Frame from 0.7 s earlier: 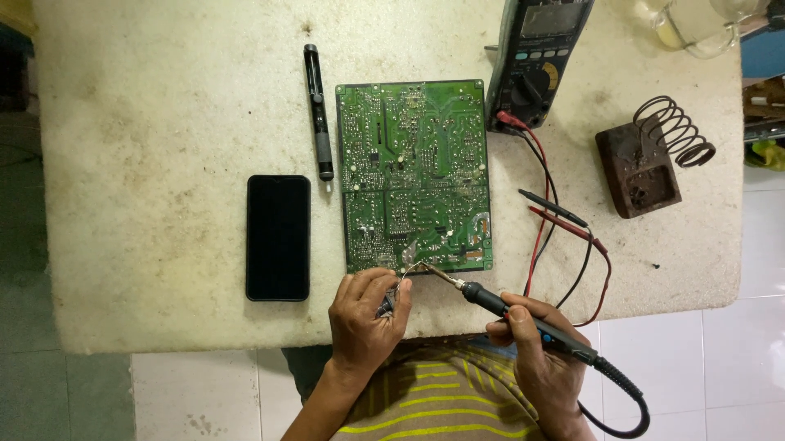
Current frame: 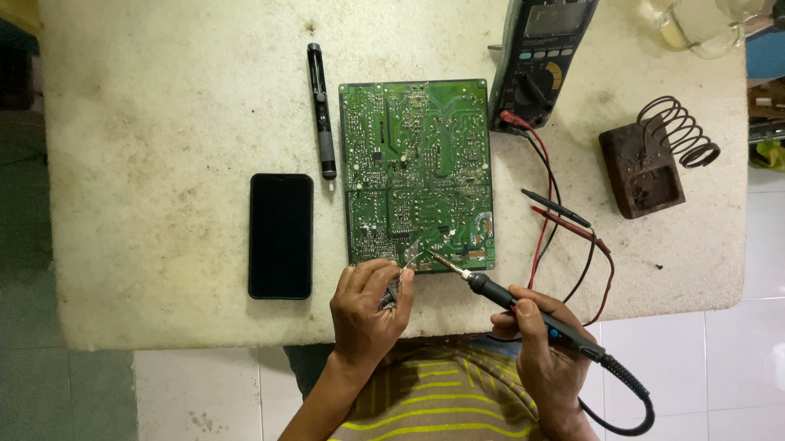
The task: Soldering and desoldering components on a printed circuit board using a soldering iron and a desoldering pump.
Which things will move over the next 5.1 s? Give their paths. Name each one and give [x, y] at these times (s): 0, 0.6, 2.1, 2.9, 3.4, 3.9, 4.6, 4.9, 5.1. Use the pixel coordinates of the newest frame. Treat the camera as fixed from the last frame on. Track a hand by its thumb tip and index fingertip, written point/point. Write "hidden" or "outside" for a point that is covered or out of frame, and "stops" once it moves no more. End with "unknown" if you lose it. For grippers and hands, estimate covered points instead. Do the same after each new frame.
black and blue soldering iron: [513, 304] [506, 299] [496, 304] [498, 311] [494, 315] [492, 312] [486, 310] [486, 309] [490, 314]
small coil of solder wire: [390, 292] [391, 286] [382, 289] [383, 295] [383, 295] [378, 293] stops
left hand: [409, 276]/[400, 273] [409, 266]/[402, 267] [400, 268]/[393, 267] [402, 275]/[394, 275] [401, 274]/[393, 275] [395, 274]/[388, 273] stops
right hand: [525, 301]/[513, 291] [515, 295]/[503, 285] [503, 299]/[492, 288] [506, 308]/[496, 296] [500, 313]/[490, 300] [499, 310]/[490, 297] [491, 307]/[482, 294] [492, 307]/[482, 295] [497, 313]/[488, 300]

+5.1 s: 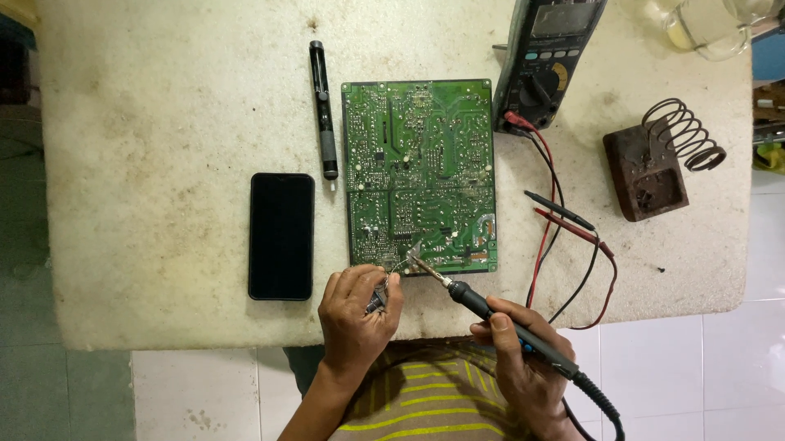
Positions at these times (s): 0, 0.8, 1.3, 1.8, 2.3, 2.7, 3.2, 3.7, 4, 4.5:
black and blue soldering iron: [493, 316] [489, 318] [490, 318] [508, 292] [500, 277] [498, 276] [501, 269] stops
small coil of solder wire: [377, 296] [377, 297] [377, 296] [377, 283] [390, 258] [390, 258] [388, 255] [389, 254] [390, 254] [380, 238]
left hand: [395, 277]/[387, 277] [393, 276]/[386, 277] [394, 277]/[386, 277] [396, 264]/[389, 264] [407, 239]/[399, 241] [407, 239]/[399, 241] [405, 233]/[397, 234] [408, 234]/[399, 235] [408, 233]/[399, 235] [397, 212]/[389, 218]
right hand: [500, 315]/[491, 301] [495, 317]/[485, 302] [495, 316]/[485, 302] [515, 292]/[507, 280] [507, 272]/[498, 262] [505, 274]/[496, 263] [508, 265]/[499, 255] stops

